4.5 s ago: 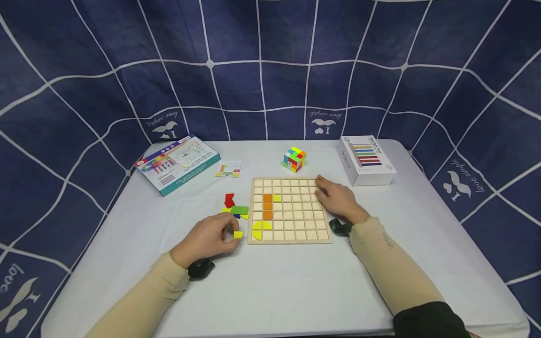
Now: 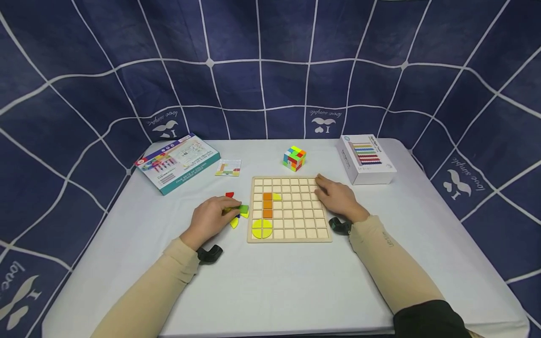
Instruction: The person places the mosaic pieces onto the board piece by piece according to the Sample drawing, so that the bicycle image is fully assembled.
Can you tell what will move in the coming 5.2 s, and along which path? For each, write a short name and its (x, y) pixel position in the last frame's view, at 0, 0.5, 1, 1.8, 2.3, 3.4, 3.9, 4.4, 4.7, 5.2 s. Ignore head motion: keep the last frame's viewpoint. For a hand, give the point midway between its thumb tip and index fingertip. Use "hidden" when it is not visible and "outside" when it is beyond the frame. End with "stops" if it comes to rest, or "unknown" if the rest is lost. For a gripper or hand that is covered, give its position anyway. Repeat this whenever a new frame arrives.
green square piece: (243, 208) (244, 208) (247, 209) (272, 222) (278, 222) stops
left hand: (236, 210) (240, 210) (243, 212) (269, 227) (277, 226) (264, 216) (232, 214) (231, 211) stops

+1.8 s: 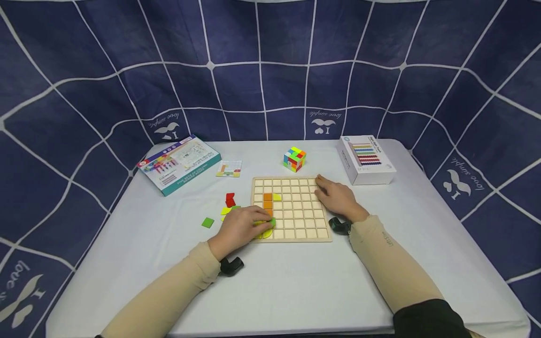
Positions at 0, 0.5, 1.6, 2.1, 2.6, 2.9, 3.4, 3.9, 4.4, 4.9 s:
left hand: (269, 227) (276, 226) (264, 216) (232, 214) (232, 211) stops

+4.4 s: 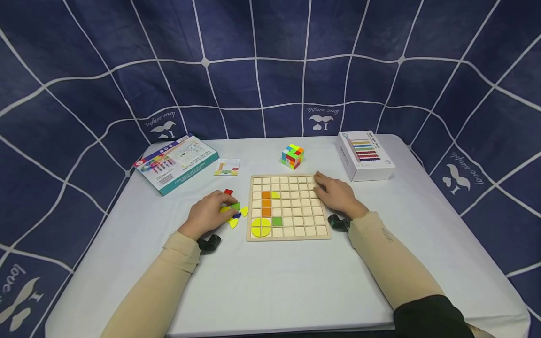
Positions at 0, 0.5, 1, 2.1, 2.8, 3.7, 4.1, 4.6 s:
green square piece: (236, 206) (236, 205) (236, 204) (284, 223) stops
left hand: (232, 209) (232, 209) (231, 207) (282, 226) (288, 225) (282, 218) (235, 209) (196, 221)

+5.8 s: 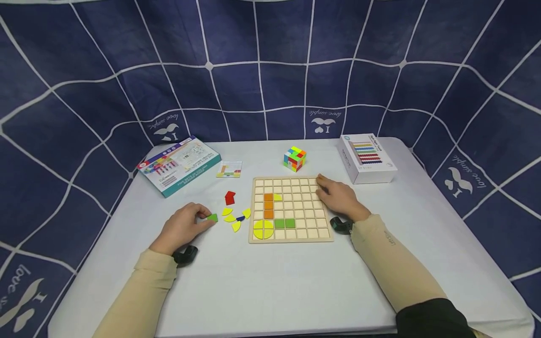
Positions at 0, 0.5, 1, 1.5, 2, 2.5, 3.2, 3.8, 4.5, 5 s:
green square piece: (212, 218) (213, 215) (227, 213) (263, 218) (297, 222) stops
left hand: (205, 222) (207, 219) (221, 217) (260, 222) (296, 224) (299, 227) (298, 226) (239, 212) (233, 219) (234, 220)

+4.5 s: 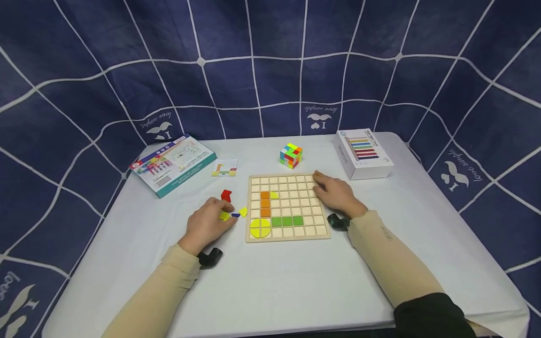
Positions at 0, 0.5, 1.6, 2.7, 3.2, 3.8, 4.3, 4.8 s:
blue semicircle piece: (235, 215) (236, 214) (278, 230) (290, 230) stops
left hand: (229, 219) (230, 220) (275, 236) (286, 235) (285, 234) (284, 230) (214, 192) (222, 195)

